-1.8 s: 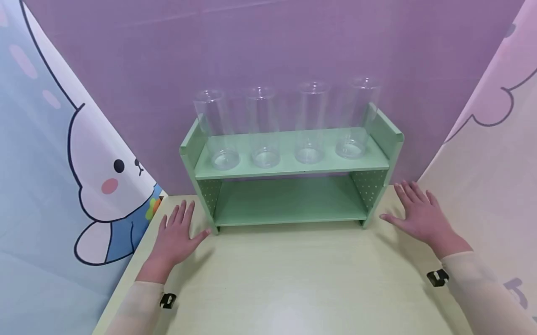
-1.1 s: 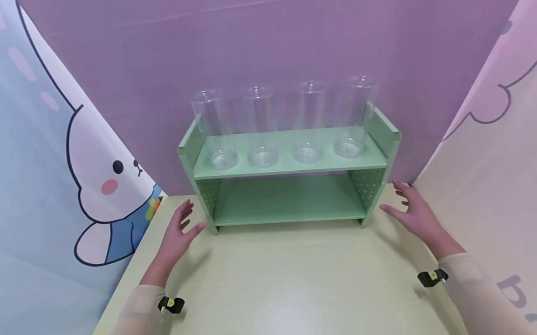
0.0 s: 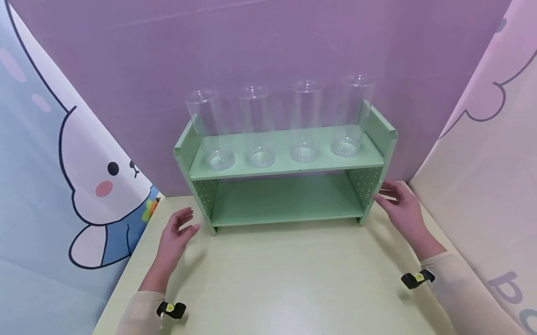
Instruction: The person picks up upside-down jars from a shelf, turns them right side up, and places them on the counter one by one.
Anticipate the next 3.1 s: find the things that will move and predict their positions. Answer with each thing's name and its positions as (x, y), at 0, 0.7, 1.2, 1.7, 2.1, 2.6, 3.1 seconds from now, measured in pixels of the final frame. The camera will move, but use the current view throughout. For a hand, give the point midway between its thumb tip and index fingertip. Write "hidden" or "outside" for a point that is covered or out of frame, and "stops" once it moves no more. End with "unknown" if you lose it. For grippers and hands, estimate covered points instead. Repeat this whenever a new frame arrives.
left hand: (192, 216) (189, 218) (187, 214) (192, 197) (200, 176) (206, 147) (206, 133)

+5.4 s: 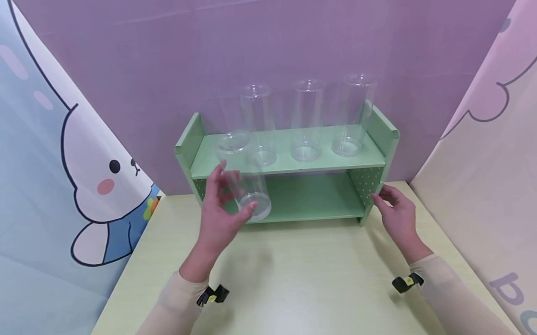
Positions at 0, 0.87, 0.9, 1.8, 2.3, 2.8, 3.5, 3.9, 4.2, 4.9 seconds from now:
clear plastic jar with lid: (245, 177) (274, 203) (274, 203) (284, 214) (290, 218) (294, 225) (297, 225) (300, 220) (303, 217) (298, 210)
left hand: (239, 183) (268, 209) (269, 210) (277, 219) (283, 223) (289, 229) (290, 231) (288, 232) (287, 232) (268, 218)
right hand: (373, 191) (373, 191) (373, 191) (379, 195) (334, 201) (299, 205) (298, 210) (306, 200) (313, 194) (325, 200)

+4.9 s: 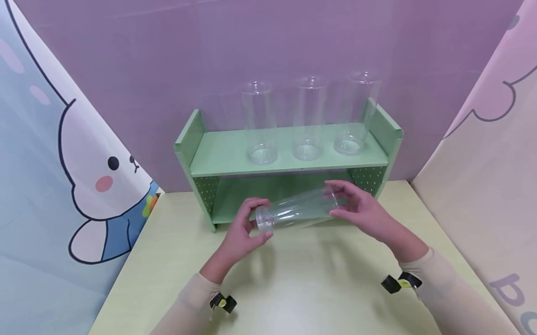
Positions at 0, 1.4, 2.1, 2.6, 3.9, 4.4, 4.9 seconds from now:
clear plastic jar with lid: (300, 209) (288, 223) (282, 230) (263, 232) (225, 226) stops
left hand: (269, 217) (274, 205) (278, 210) (264, 214) (222, 209) (222, 213) (224, 215)
right hand: (327, 200) (300, 239) (296, 241) (299, 242) (302, 243) stops

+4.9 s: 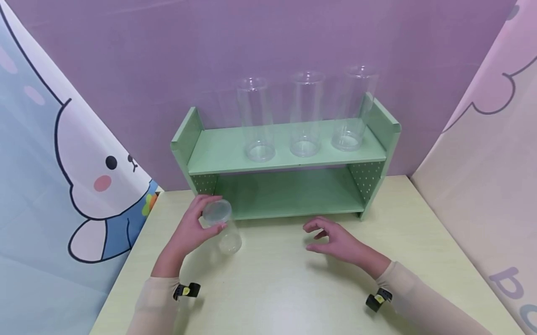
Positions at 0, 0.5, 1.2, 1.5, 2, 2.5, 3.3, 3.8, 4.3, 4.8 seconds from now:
left hand: (222, 213) (222, 212) (220, 209) (220, 207) (218, 206) (216, 204) (227, 167) (244, 131) (251, 126) (255, 126)
right hand: (303, 241) (305, 238) (331, 213) (371, 188) (383, 169) stops

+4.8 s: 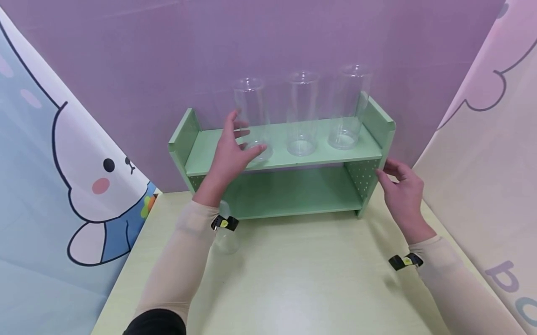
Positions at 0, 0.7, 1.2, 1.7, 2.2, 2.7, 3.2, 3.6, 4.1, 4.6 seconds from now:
clear plastic jar with lid: (254, 120) (256, 132) (262, 153) (277, 180) (284, 197) (287, 206) (295, 214) (298, 222) (302, 219) (306, 211)
left hand: (251, 126) (256, 139) (261, 160) (275, 188) (282, 206) (284, 213) (290, 221) (292, 227) (290, 229) (286, 227)
right hand: (379, 165) (378, 165) (379, 165) (378, 165) (378, 165) (382, 167) (312, 191) (299, 204) (307, 202) (319, 191)

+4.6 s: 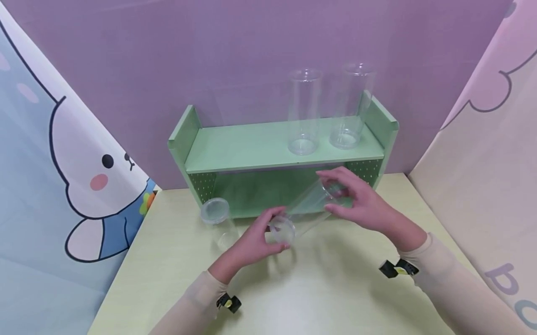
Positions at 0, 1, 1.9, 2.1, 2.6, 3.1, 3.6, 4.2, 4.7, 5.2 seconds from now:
clear plastic jar with lid: (306, 210) (304, 208) (293, 216) (293, 217) (293, 219) stops
left hand: (286, 226) (270, 208) (276, 202) (280, 202) (285, 201) (289, 201) (292, 203) (277, 200) (200, 175) (176, 169)
right hand: (320, 191) (328, 211) (311, 229) (308, 232) (305, 233) (302, 226) (296, 223) stops

